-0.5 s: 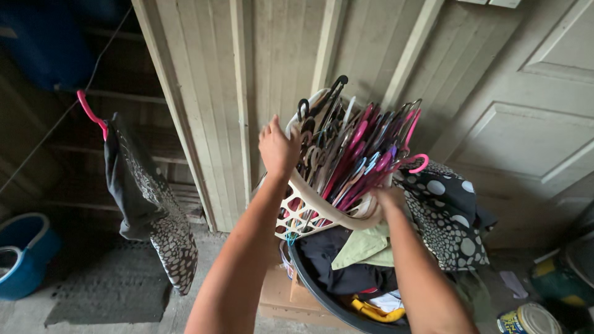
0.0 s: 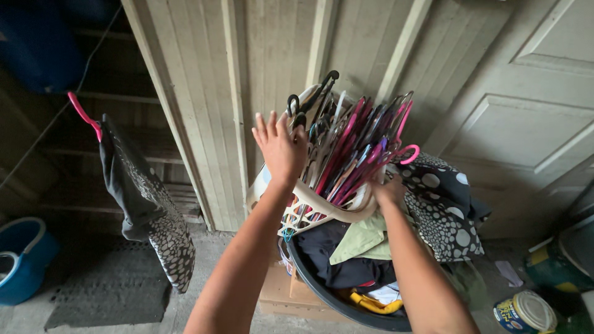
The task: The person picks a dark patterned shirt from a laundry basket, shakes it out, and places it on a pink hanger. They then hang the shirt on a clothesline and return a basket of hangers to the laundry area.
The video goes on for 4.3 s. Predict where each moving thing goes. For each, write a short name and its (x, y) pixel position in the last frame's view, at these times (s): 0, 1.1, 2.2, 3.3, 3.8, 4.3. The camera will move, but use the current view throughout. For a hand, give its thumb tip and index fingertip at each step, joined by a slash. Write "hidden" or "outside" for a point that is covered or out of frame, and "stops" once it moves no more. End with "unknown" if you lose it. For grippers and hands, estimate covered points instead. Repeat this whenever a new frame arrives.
left hand: (299, 131)/(285, 113) (385, 202)/(387, 180) (410, 255)/(402, 229) (412, 275)/(401, 244) (414, 282)/(400, 252) outside/(391, 308)
right hand: (366, 179)/(396, 175) (401, 195)/(422, 195) (409, 242)/(430, 224) (417, 280)/(425, 248) (427, 291)/(435, 259) outside/(434, 309)

